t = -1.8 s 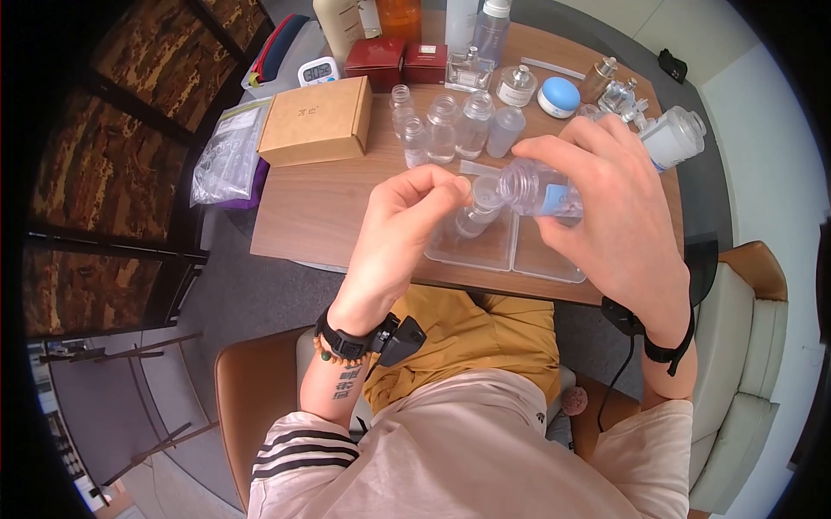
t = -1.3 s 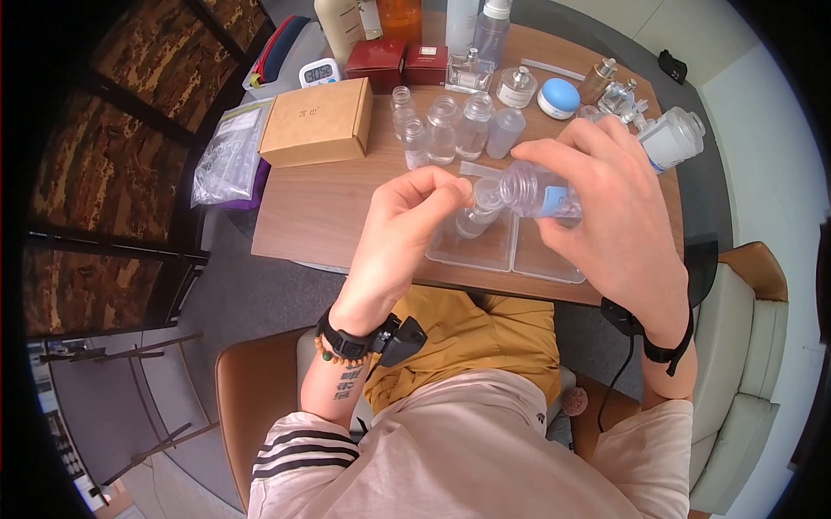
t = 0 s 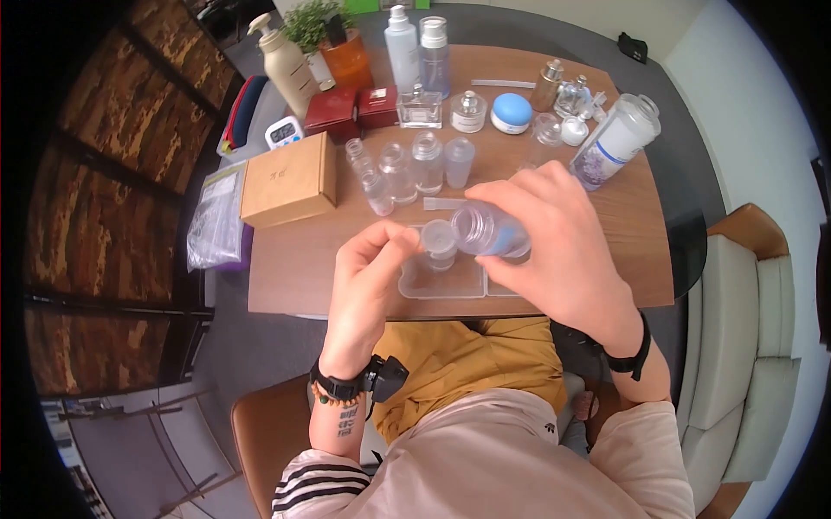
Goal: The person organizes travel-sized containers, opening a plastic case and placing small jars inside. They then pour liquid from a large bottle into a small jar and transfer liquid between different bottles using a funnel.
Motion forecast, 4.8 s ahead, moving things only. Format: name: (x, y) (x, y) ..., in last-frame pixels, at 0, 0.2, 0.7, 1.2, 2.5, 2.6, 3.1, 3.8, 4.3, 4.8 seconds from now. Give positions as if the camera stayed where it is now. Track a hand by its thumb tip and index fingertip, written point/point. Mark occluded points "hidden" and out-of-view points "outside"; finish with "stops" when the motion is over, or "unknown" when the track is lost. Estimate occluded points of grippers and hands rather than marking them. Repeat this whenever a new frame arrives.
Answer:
clear bottle with blue label: (492, 232) (512, 240) (537, 254) (530, 250) stops
small clear plastic funnel: (438, 239) (436, 240) (439, 237) (435, 233) (424, 275) stops
small clear open bottle: (440, 258) (440, 258) (440, 258) (440, 258) (440, 258) (440, 258) (440, 258) (440, 258) (436, 230) (414, 59)
left hand: (406, 232)/(418, 246) (404, 234)/(411, 250) (406, 234)/(416, 248) (400, 233)/(413, 245) (411, 287)/(407, 286) (413, 287)/(409, 286) (409, 287)/(404, 287) (445, 269)/(427, 227) (445, 243)/(425, 203) (425, 49)/(386, 50)
right hand: (499, 249)/(481, 201) (508, 262)/(511, 215) (522, 269)/(543, 228) (519, 268)/(542, 225) (513, 268)/(534, 223) (513, 269)/(533, 223) (514, 269)/(534, 223) (516, 276)/(538, 230) stops

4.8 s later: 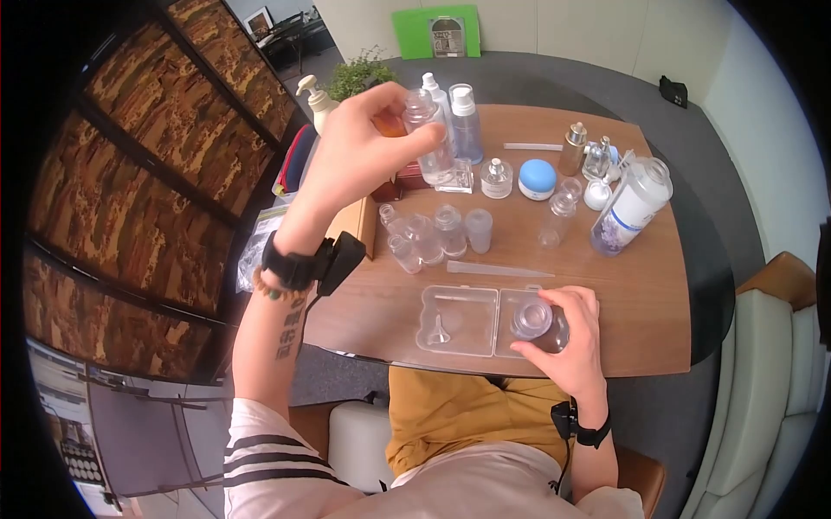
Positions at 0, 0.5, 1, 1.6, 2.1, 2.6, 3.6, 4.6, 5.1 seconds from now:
small clear open bottle: (430, 140) (422, 180) (427, 195) stops
tall clear open bottle: (557, 217) (557, 217) (557, 217) (557, 217) (557, 217) (555, 223) (487, 311) (442, 318) (453, 362)
left hand: (435, 134)/(406, 132) (425, 182)/(412, 162) (428, 211)/(424, 181) (421, 207)/(425, 182) (526, 218)/(539, 173) (548, 231)/(574, 190) (469, 325)/(492, 280) (456, 370)/(478, 336) (487, 380)/(463, 362)

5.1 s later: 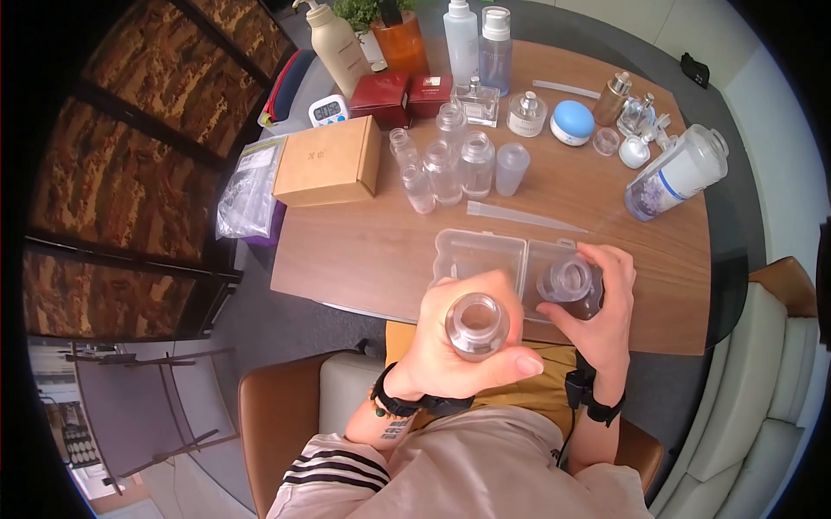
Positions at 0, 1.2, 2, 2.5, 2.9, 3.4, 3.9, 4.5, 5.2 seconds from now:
tall clear open bottle: (476, 327) (492, 334) (465, 372) (454, 363) (454, 360) (442, 355) (442, 356) (442, 356) (433, 343)
left hand: (531, 359)/(501, 334) (520, 287)/(500, 311) (529, 332)/(493, 337) (504, 307)/(486, 327) (504, 305)/(487, 326) (503, 307)/(481, 323) (502, 304)/(480, 323) (506, 307)/(483, 326) (502, 290)/(478, 313)

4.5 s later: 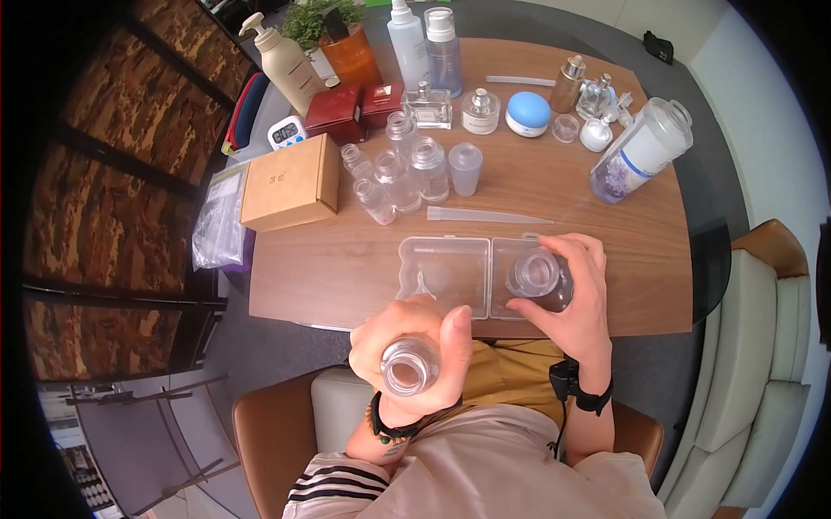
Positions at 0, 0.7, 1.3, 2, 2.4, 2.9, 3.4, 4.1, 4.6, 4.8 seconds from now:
tall clear open bottle: (412, 365) (397, 353) (416, 344) (381, 338) (391, 341) (398, 339) (400, 338) (419, 343) (397, 327) (390, 322)
left hand: (465, 310)/(444, 332) (456, 295)/(433, 321) (473, 299)/(449, 323) (430, 290)/(416, 312) (432, 290)/(418, 318) (443, 289)/(426, 316) (449, 289)/(432, 313) (456, 290)/(444, 314) (458, 292)/(443, 315) (453, 291)/(437, 319)

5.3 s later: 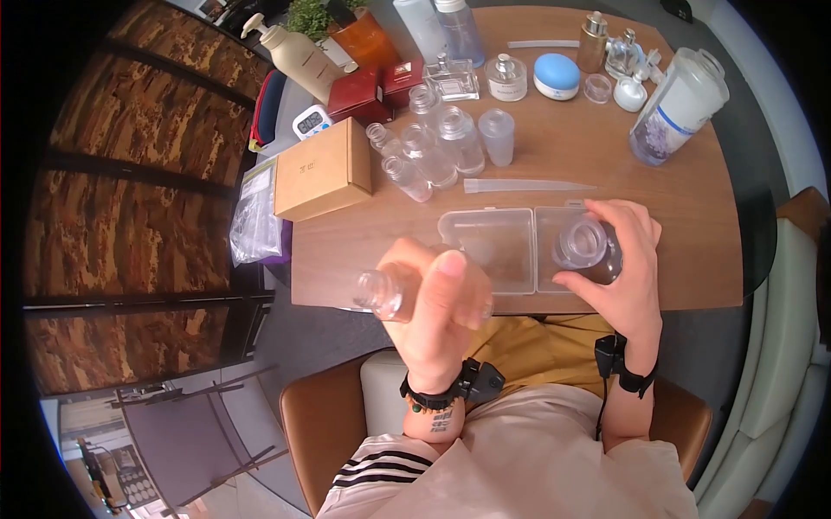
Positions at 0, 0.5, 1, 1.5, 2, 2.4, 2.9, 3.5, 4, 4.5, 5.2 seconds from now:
tall clear open bottle: (415, 293) (402, 292) (407, 297) (408, 290) (416, 278) (421, 273) (424, 275) (425, 276) (427, 276) (474, 250) (482, 239)
left hand: (444, 255)/(439, 288) (414, 250)/(420, 290) (436, 255)/(428, 283) (444, 246)/(439, 275) (461, 236)/(455, 265) (465, 231)/(460, 261) (471, 233)/(462, 262) unknown

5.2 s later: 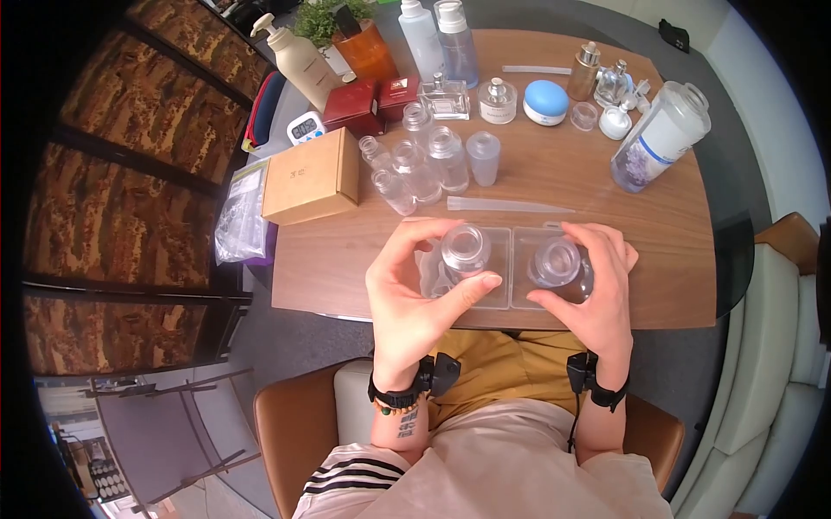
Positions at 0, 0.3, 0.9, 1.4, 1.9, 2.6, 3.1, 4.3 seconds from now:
small clear plastic funnel: hidden (442, 280) (442, 280) (442, 280) (442, 280) (437, 268) (426, 266) (439, 257)
left hand: (492, 282)/(456, 229) (498, 278)/(467, 230) (490, 280)/(471, 234) (401, 291)/(385, 272) (429, 301)/(422, 289) (426, 276)/(420, 274) (413, 272)/(404, 268) (419, 272)/(414, 266)

